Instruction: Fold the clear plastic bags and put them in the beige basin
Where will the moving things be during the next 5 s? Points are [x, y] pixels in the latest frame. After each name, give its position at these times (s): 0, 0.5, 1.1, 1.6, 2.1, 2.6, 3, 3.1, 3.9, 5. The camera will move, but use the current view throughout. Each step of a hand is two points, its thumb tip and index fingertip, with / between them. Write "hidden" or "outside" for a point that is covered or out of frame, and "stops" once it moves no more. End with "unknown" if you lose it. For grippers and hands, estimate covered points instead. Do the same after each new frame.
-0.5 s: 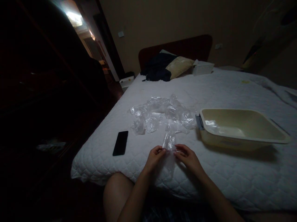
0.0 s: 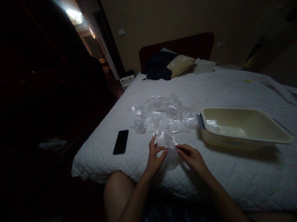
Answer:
clear plastic bag: [170, 152] [172, 155] [171, 161] [171, 160] [171, 158] [173, 156] [174, 155] [174, 154] [172, 157] [171, 155]
left hand: [166, 150]/[167, 150] [165, 152]/[167, 152] [167, 150]/[167, 152] [166, 149]/[165, 145] [168, 149]/[166, 151] [167, 150]/[166, 149] [165, 150]/[163, 147] [168, 152]/[165, 145] [159, 144]/[164, 147] [169, 149]/[166, 148]
right hand: [177, 151]/[175, 147] [178, 152]/[175, 149] [179, 149]/[177, 145] [175, 151]/[176, 151] [177, 144]/[173, 145] [178, 146]/[175, 146] [180, 146]/[178, 144] [181, 145]/[178, 144] [179, 148]/[175, 145] [178, 147]/[176, 145]

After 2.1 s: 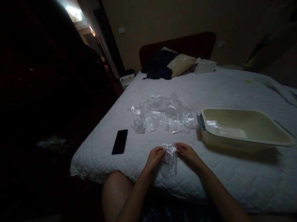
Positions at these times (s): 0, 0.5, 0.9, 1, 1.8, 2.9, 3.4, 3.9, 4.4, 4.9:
clear plastic bag: [170, 158] [172, 156] [173, 155] [174, 155] [171, 157] [170, 155] [173, 155] [201, 143] [242, 111] [216, 120]
left hand: [167, 150]/[166, 152] [166, 150]/[165, 150] [164, 151]/[162, 147] [167, 152]/[164, 146] [158, 145]/[163, 148] [168, 150]/[165, 149] [170, 151]/[167, 150] [177, 143]/[175, 144] [215, 139]/[220, 133] [213, 140]/[219, 134]
right hand: [176, 144]/[172, 146] [177, 147]/[175, 147] [180, 146]/[177, 144] [180, 146]/[177, 144] [178, 148]/[175, 145] [177, 148]/[175, 145] [174, 151]/[174, 147] [204, 141]/[202, 136] [245, 108]/[245, 107] [216, 117]/[217, 118]

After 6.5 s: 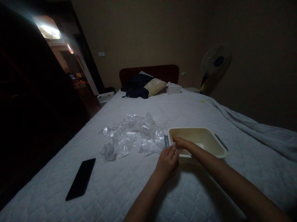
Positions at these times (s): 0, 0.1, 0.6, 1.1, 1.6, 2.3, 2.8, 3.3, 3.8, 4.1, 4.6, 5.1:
clear plastic bag: hidden hidden hidden hidden [146, 144] [146, 148] [145, 143] [148, 135] [144, 142] [142, 146] [141, 156] [143, 182]
left hand: [176, 159]/[180, 154] [177, 160]/[180, 153] [162, 162]/[166, 156] [136, 161]/[138, 155] [132, 163]/[135, 161] [131, 163]/[134, 162] [132, 161]/[134, 160] [132, 161]/[134, 159] [142, 145]/[142, 141] [135, 143]/[135, 143] [135, 150]/[135, 151] [131, 174]/[129, 173]
right hand: [169, 142]/[169, 139] [171, 142]/[171, 139] [173, 139]/[171, 139] [170, 133]/[170, 132] [142, 153]/[139, 148] [147, 144]/[146, 145] [147, 132]/[148, 134] [149, 122]/[148, 123] [141, 136]/[143, 138] [144, 137]/[145, 133] [146, 142]/[144, 141] [148, 154]/[148, 153]

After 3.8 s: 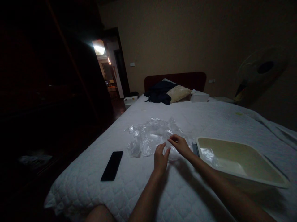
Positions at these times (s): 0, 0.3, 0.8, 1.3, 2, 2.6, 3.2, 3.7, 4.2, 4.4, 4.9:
clear plastic bag: [171, 145] [168, 149] [167, 159] [170, 185] [166, 183] [169, 185] [173, 194] [172, 198] [177, 205] [174, 209] [166, 191]
left hand: [169, 148]/[168, 144] [161, 144]/[161, 145] [160, 151]/[159, 153] [157, 173]/[154, 173] [156, 186]/[159, 177] [162, 181]/[167, 182] [153, 174]/[163, 178] [162, 181]/[166, 182] [162, 184]/[172, 187] [162, 183]/[166, 187] [151, 178]/[151, 176]
right hand: [168, 139]/[169, 141] [171, 141]/[171, 137] [173, 145]/[171, 144] [175, 158]/[174, 157] [181, 169]/[179, 167] [185, 168]/[182, 166] [187, 166]/[178, 167] [178, 171]/[177, 172] [182, 170]/[182, 171] [181, 170]/[181, 170] [173, 165]/[172, 163]

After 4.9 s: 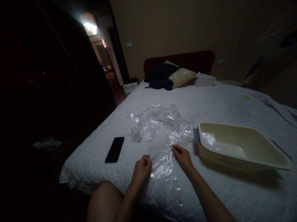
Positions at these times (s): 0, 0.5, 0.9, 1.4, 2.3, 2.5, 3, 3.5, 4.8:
clear plastic bag: [165, 171] [162, 170] [167, 174] [164, 171] [161, 169] [161, 170] [160, 169] [158, 168] [163, 166]
left hand: [151, 160]/[151, 159] [140, 167]/[140, 163] [164, 168]/[164, 156] [156, 167]/[157, 157] [139, 161]/[138, 167] [139, 160]/[138, 167] [138, 159]/[139, 160] [145, 165]/[146, 163] [149, 150]/[149, 153]
right hand: [172, 149]/[172, 147] [174, 149]/[174, 146] [170, 158]/[167, 154] [170, 160]/[169, 157] [137, 198]/[138, 188] [139, 189]/[138, 186] [145, 177]/[143, 178] [157, 166]/[156, 165] [178, 148]/[177, 149]

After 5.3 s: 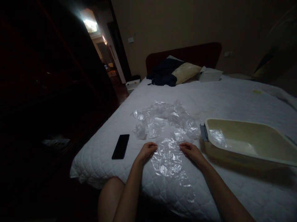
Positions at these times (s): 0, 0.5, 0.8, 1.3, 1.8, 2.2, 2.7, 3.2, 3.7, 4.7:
left hand: [157, 147]/[157, 147] [156, 147]/[156, 146] [156, 148]/[156, 147] [154, 150]/[157, 148] [153, 151]/[156, 148] [158, 144]/[160, 144] [150, 143]/[153, 144] [156, 149]/[154, 147] [157, 151]/[156, 148] [156, 153]/[154, 150]
right hand: [180, 147]/[179, 146] [182, 146]/[180, 144] [181, 147]/[181, 147] [182, 148]/[181, 148] [185, 148]/[183, 145] [171, 143]/[170, 142] [188, 143]/[186, 143] [181, 148]/[182, 149] [179, 148]/[181, 146] [180, 150]/[181, 148]

